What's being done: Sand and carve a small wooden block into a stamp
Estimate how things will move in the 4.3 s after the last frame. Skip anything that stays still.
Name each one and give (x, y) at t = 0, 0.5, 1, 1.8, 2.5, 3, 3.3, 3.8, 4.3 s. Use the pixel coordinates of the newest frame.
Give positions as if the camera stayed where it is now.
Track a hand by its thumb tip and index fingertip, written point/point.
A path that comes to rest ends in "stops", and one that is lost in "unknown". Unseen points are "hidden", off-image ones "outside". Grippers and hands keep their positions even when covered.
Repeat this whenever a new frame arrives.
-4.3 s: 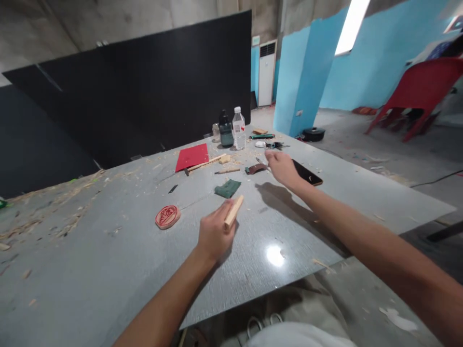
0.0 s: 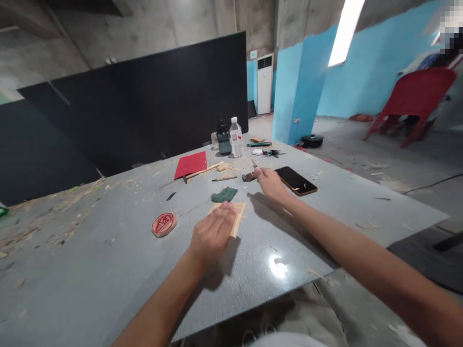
small wooden block: (234, 215) (213, 210) (213, 211) (206, 207) (212, 211) (211, 209) (211, 208) (208, 206) (213, 207)
yellow and black utility knife: (256, 168) (226, 203) (228, 205) (234, 187) (227, 202) (228, 201) (227, 203) stops
left hand: (223, 225)/(237, 209) (212, 215)/(216, 196) (211, 219)/(219, 201) (212, 208)/(208, 199) (216, 214)/(216, 200) (219, 211)/(216, 202) (218, 211)/(214, 202) (216, 207)/(212, 202) (221, 210)/(217, 206)
right hand: (252, 171)/(247, 183) (226, 204)/(234, 218) (224, 207)/(233, 215) (231, 190)/(236, 202) (223, 205)/(231, 215) (225, 205)/(232, 213) (225, 207)/(235, 215) stops

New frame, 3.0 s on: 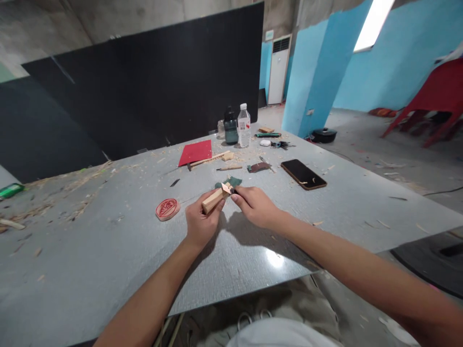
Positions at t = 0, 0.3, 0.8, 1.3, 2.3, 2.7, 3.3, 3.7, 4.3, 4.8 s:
small wooden block: (215, 199) (215, 198) (212, 195) (216, 197) (216, 200) (245, 209) (221, 199) (217, 198) (211, 194) (217, 197)
yellow and black utility knife: (232, 191) (232, 193) (230, 197) (231, 196) (230, 196) (248, 171) (230, 195) (231, 195) (233, 189) (229, 196)
left hand: (223, 200)/(220, 192) (222, 200)/(218, 191) (220, 196)/(216, 192) (225, 200)/(221, 196) (221, 202)/(221, 191) (233, 222)/(245, 203) (216, 203)/(223, 189) (212, 206)/(223, 191) (218, 193)/(213, 190) (224, 199)/(220, 190)
right hand: (230, 195)/(236, 203) (229, 197)/(239, 205) (228, 201)/(238, 208) (228, 201)/(238, 206) (228, 196)/(240, 210) (243, 172)/(250, 184) (229, 193)/(239, 207) (224, 198)/(236, 208) (230, 189)/(239, 204) (226, 197)/(236, 211)

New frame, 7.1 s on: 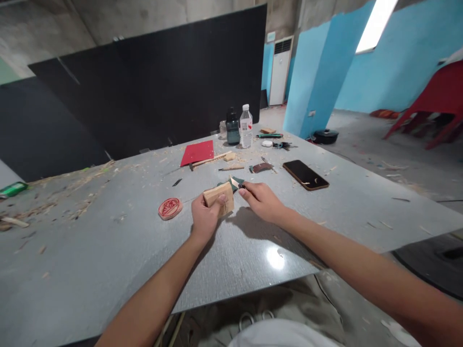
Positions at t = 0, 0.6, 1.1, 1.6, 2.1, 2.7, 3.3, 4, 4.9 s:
yellow and black utility knife: (242, 187) (241, 188) (238, 191) (243, 192) (248, 186) (246, 187) (251, 184) (249, 185) (258, 212)
left hand: (226, 194)/(221, 194) (227, 196)/(222, 194) (226, 195)/(221, 193) (225, 195)/(220, 194) (225, 196)/(220, 194) (222, 193)/(216, 192) (216, 191)/(211, 190) stops
right hand: (238, 189)/(246, 198) (236, 191)/(239, 192) (238, 192)/(237, 196) (238, 193)/(243, 199) (239, 189)/(241, 192) (238, 190)/(241, 193) (248, 189)/(246, 188) (246, 193)/(244, 191) (239, 193)/(240, 191)

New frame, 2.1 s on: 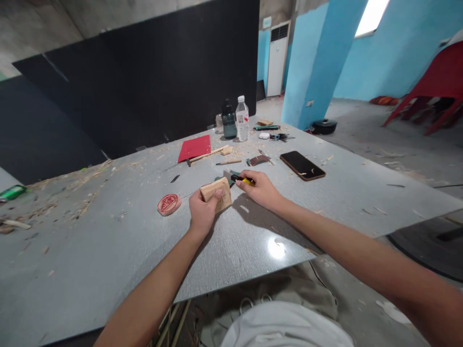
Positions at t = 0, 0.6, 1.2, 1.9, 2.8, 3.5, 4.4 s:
yellow and black utility knife: (245, 179) (243, 180) (247, 176) (246, 178) (255, 204) (257, 199) (258, 185)
left hand: (222, 189)/(218, 188) (219, 187)/(214, 186) (213, 185)/(208, 185) (213, 186)/(209, 185) (215, 186)/(211, 186) (210, 185)/(206, 183) (215, 195)/(213, 186)
right hand: (236, 182)/(238, 185) (234, 183)/(238, 186) (244, 182)/(243, 181) (243, 186)/(241, 184) (236, 186)/(237, 184) (234, 180)/(238, 187) (248, 167)/(243, 156)

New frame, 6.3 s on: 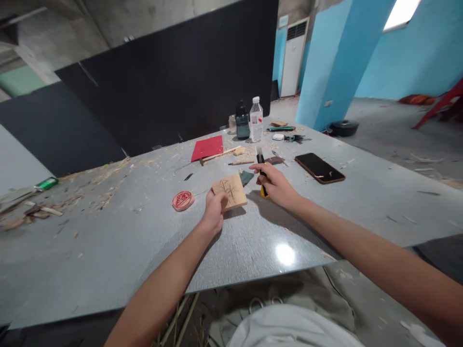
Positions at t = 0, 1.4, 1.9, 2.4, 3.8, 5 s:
small wooden block: (230, 192) (244, 209) (242, 205) (244, 205) (241, 209) (237, 216)
yellow and black utility knife: (263, 176) (263, 167) (260, 170) (256, 175) (256, 192) (251, 202)
left hand: (228, 196)/(226, 187) (240, 211)/(230, 212) (236, 211)/(233, 197) (237, 219)/(237, 200) (238, 218)/(231, 207) (238, 227)/(242, 201)
right hand: (259, 179)/(248, 169) (262, 171)/(260, 152) unknown

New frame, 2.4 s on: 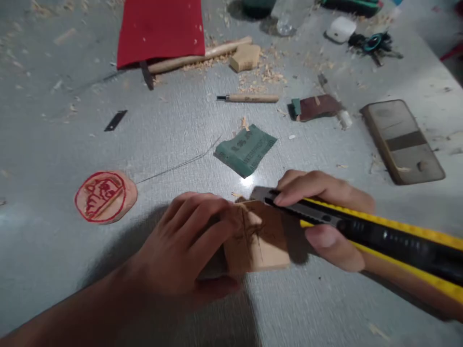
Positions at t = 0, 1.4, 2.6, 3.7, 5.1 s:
small wooden block: (255, 236) (246, 248) (237, 266) (235, 258) (232, 257)
yellow and black utility knife: (369, 234) (336, 289) (298, 291) (332, 322) (306, 316)
left hand: (237, 271)/(240, 226) (239, 270)/(221, 230) (238, 290)/(251, 230) (230, 275)/(237, 218) (226, 273)/(237, 215)
right hand: (299, 234)/(282, 218) (262, 248)/(252, 252) (249, 264)/(241, 280) (281, 279)/(291, 310) (249, 276)/(245, 288)

